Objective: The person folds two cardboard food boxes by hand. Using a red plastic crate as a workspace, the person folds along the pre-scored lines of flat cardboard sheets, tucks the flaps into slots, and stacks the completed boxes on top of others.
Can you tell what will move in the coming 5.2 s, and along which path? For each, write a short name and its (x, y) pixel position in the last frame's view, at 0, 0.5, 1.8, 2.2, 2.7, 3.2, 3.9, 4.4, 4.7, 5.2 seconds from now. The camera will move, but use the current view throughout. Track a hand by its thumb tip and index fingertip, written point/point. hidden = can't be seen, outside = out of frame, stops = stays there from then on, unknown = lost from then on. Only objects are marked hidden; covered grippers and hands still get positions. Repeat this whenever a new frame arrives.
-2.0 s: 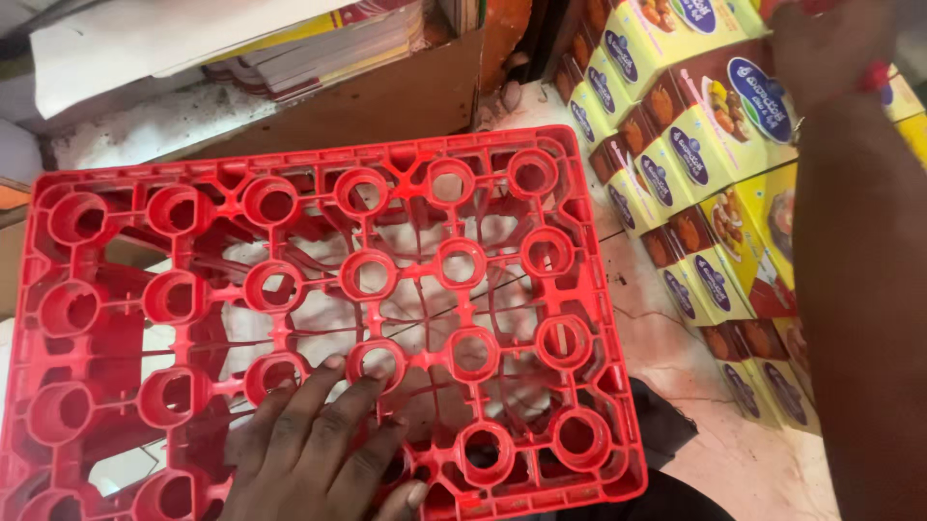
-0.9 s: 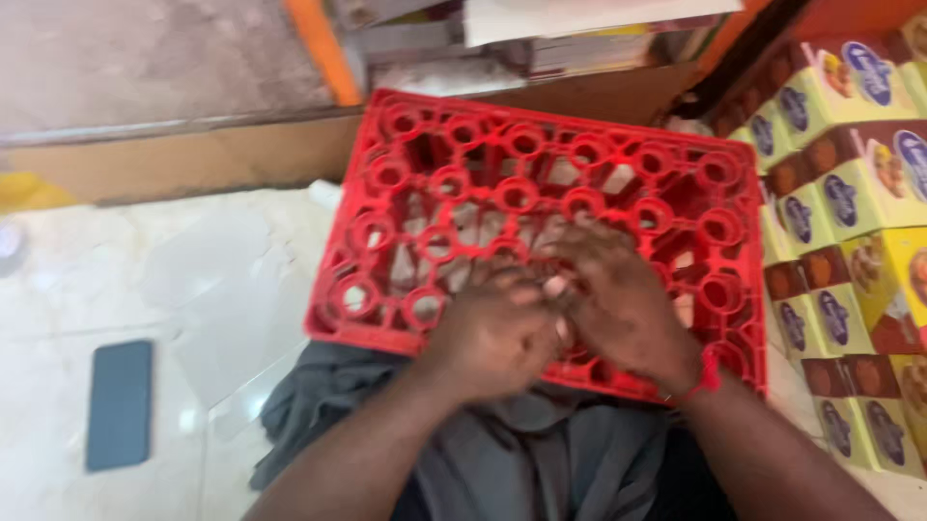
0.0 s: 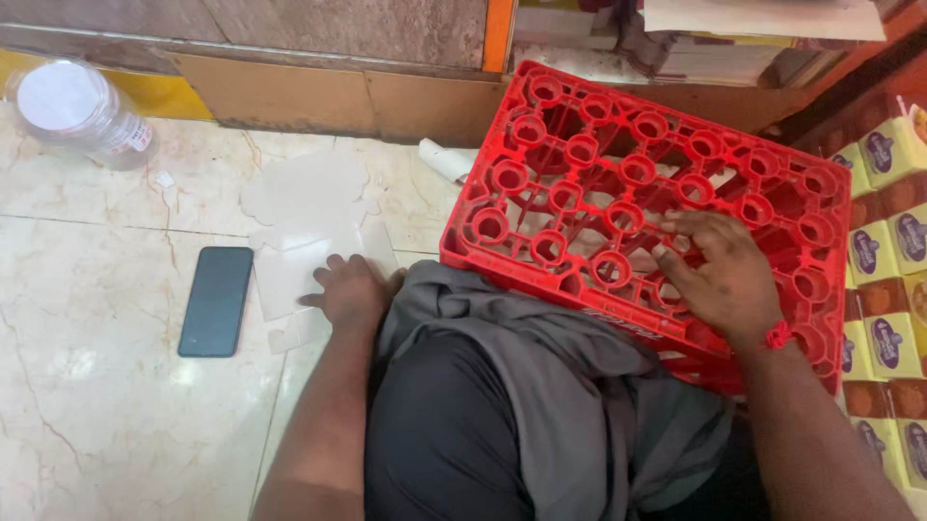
yellow and red die-cut cardboard box blank: (311, 243) (338, 224) (899, 235) (867, 201) (885, 221) (893, 226) (915, 233) (904, 237) (886, 232) (893, 234)
left hand: (401, 276)/(359, 271) (386, 262)/(370, 256) (711, 288)/(724, 257) (666, 282)/(684, 265) (667, 333)/(678, 273) (636, 283)/(669, 263) (677, 296)/(653, 254) (658, 320)/(651, 243) (674, 342)/(635, 253) (699, 389)/(663, 254)
right hand: (660, 253)/(672, 232) (676, 247)/(675, 223) (633, 317)/(655, 314) (723, 325)/(742, 287) (743, 326)/(751, 294) (767, 326)/(761, 304) (765, 285)/(755, 266) (745, 288)/(743, 263) (742, 288)/(747, 248) (684, 299)/(703, 271)

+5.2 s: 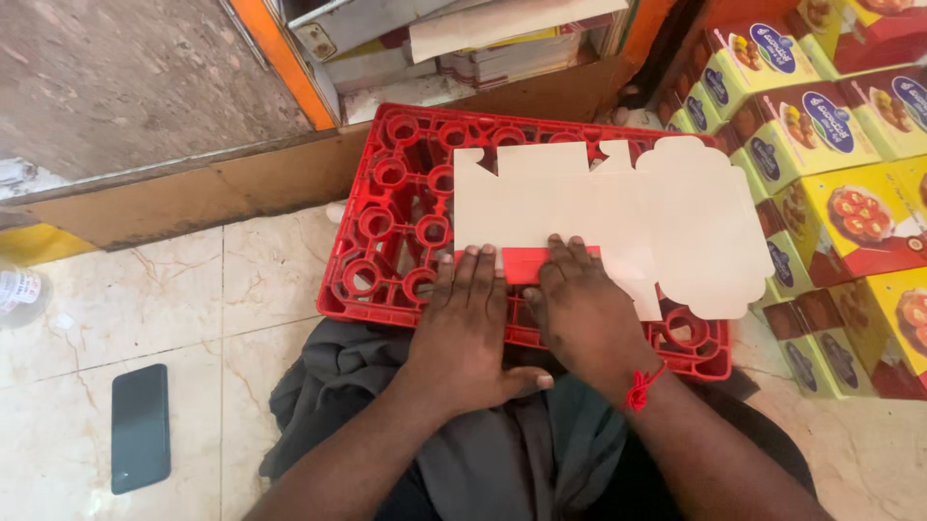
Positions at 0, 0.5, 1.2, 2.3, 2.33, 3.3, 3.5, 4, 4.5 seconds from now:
yellow and red die-cut cardboard box blank: (605, 217) (614, 216) (552, 224) (552, 220) (555, 221) (509, 219) (509, 220) (507, 214) (502, 214)
left hand: (552, 382)/(493, 267) (495, 324)/(475, 275) (538, 350)/(509, 258) (537, 334)/(509, 267) (536, 330)/(510, 268) (517, 291)/(507, 289) (526, 299)/(510, 287) (539, 315)/(513, 266) (534, 320)/(517, 267)
right hand: (534, 298)/(546, 266) (522, 337)/(529, 256) (530, 349)/(516, 270) (578, 288)/(577, 281) (579, 288)/(578, 281) (607, 278)/(612, 248) (599, 288)/(598, 254) (545, 338)/(551, 275) (598, 303)/(600, 259)

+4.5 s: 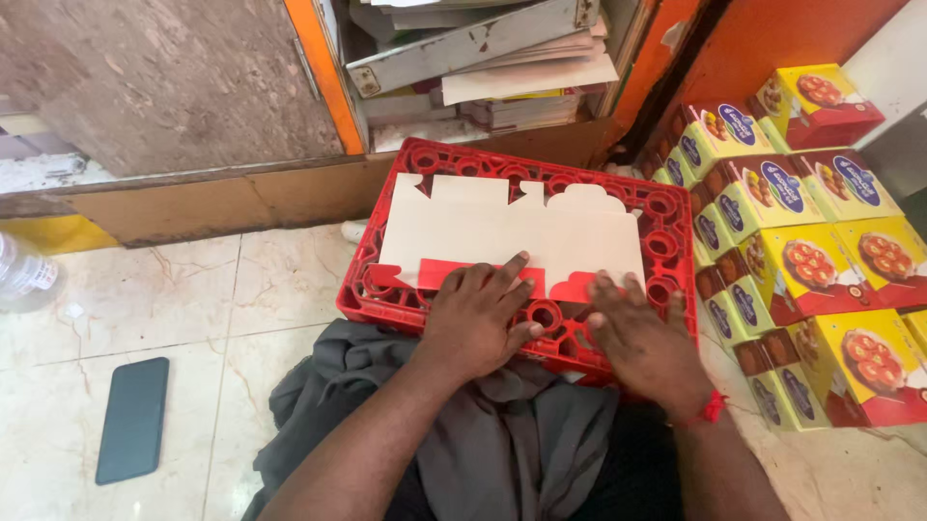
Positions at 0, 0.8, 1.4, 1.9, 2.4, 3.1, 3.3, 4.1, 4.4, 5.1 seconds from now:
yellow and red die-cut cardboard box blank: (514, 239) (518, 234) (528, 240) (579, 244) (603, 268) (601, 292) (603, 296) (589, 280) (576, 272) (571, 273)
left hand: (537, 332)/(525, 284) (532, 328)/(519, 292) (532, 331)/(511, 291) (557, 370)/(528, 341) (534, 363)/(515, 330) (516, 327)/(508, 312) (511, 322)/(501, 314) (502, 321)/(481, 291) (487, 312)/(461, 273) (515, 331)/(516, 319)
right hand: (593, 323)/(596, 287) (547, 332)/(558, 281) (549, 343)/(555, 310) (591, 320)/(612, 325) (574, 335)/(579, 314) (527, 354)/(531, 314) (494, 384)/(523, 313) (498, 386)/(528, 314) (484, 380)/(507, 305) (554, 365)/(560, 305)

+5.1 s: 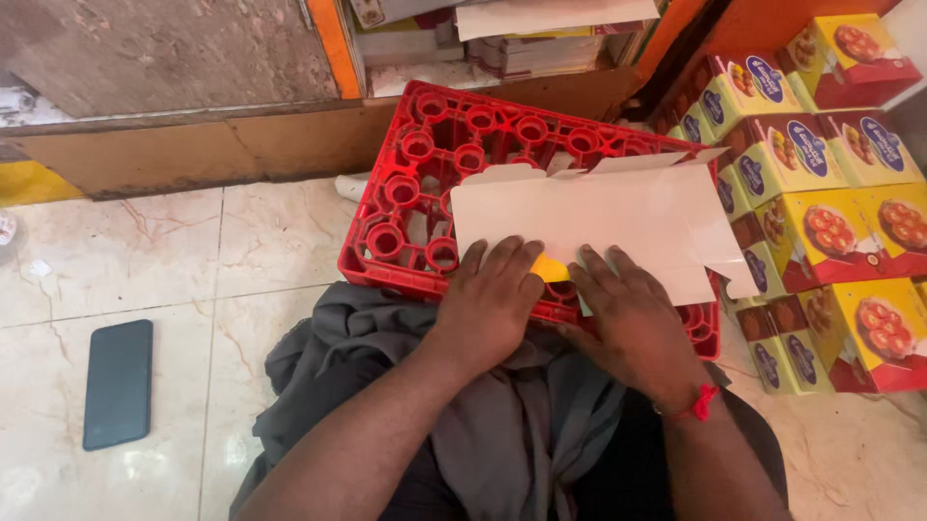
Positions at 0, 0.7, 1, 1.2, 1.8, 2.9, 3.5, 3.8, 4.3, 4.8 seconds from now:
yellow and red die-cut cardboard box blank: (594, 232) (609, 235) (605, 234) (605, 234) (612, 228) (585, 215) stops
left hand: (532, 294)/(533, 280) (537, 298)/(536, 273) (569, 331)/(557, 262) (576, 328)/(563, 260) (533, 317)/(519, 263) (586, 333)/(567, 270) (582, 329)/(565, 267) (578, 323)/(564, 265) (576, 316)/(563, 270) (572, 312)/(564, 269)
right hand: (569, 328)/(578, 266) (588, 277)/(594, 254) (572, 333)/(573, 263) (575, 334)/(574, 264) (611, 322)/(626, 262) (627, 265)/(631, 253) (578, 310)/(588, 265) (640, 314)/(652, 269) (706, 306)/(705, 289) (695, 264)/(705, 257)

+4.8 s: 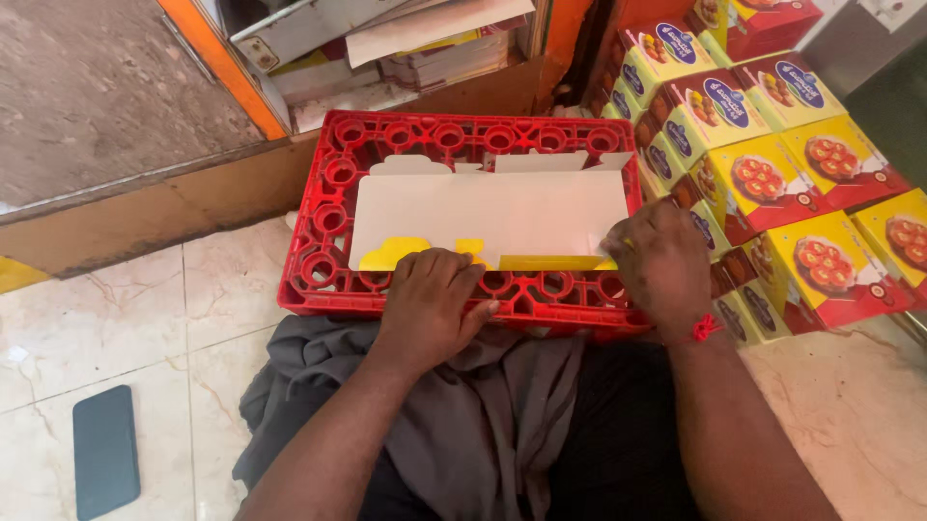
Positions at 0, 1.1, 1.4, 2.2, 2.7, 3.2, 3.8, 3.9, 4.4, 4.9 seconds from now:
yellow and red die-cut cardboard box blank: (495, 214) (487, 217) (463, 218) (458, 221) (431, 198) (429, 194) (426, 188) (428, 189) (449, 198) (507, 203)
left hand: (494, 307)/(479, 267) (457, 279)/(429, 248) (378, 245)/(337, 226) (434, 352)/(432, 318) (428, 302)/(428, 303) (438, 287)/(404, 270) (387, 282)/(374, 274) (383, 281)/(376, 271) (429, 300)/(419, 296) (526, 264)/(490, 205)
right hand: (610, 240)/(617, 232) (589, 280)/(612, 263) (547, 278)/(565, 242) (484, 307)/(488, 284) (474, 298)/(474, 291) (473, 293)/(464, 279) (459, 338)/(472, 272) (460, 332)/(468, 271) (480, 295)/(525, 239) (708, 157)/(666, 184)

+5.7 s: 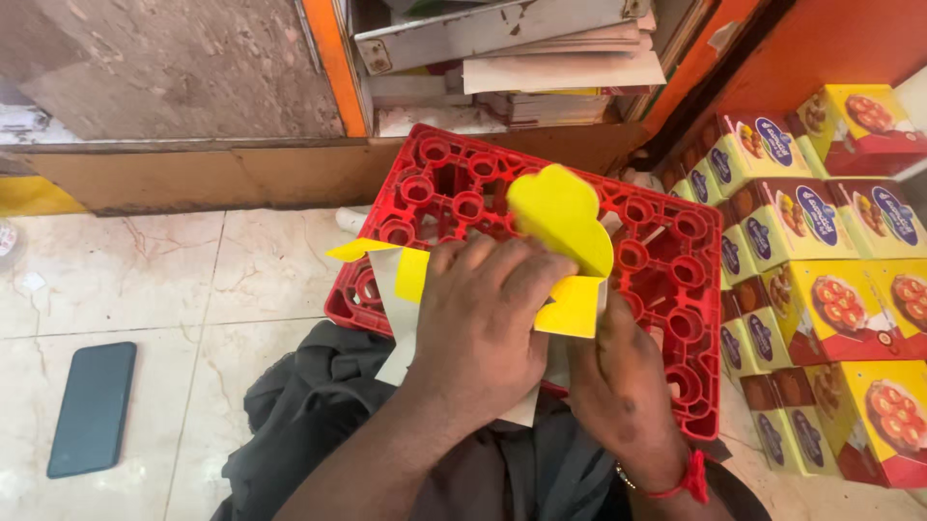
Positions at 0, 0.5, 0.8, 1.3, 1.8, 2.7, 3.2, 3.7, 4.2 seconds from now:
yellow and red die-cut cardboard box blank: (536, 289) (633, 310) (685, 288) (785, 301) (662, 288) (646, 296) (605, 322) (569, 283) (597, 273)
left hand: (536, 309)/(562, 267) (513, 329)/(529, 285) (541, 334)/(586, 303) (646, 410)/(633, 310) (619, 357)/(622, 346) (525, 298)/(475, 226) (502, 284)/(450, 212) (497, 277)/(448, 215) (539, 312)/(565, 241)
right hand: (573, 321)/(585, 291) (748, 295)/(774, 279) (677, 312)/(699, 280) (899, 296)/(854, 252) (640, 341)/(656, 306) (741, 340)/(751, 307) (683, 430)/(658, 346) (637, 378)/(632, 305) (716, 313)/(727, 314)

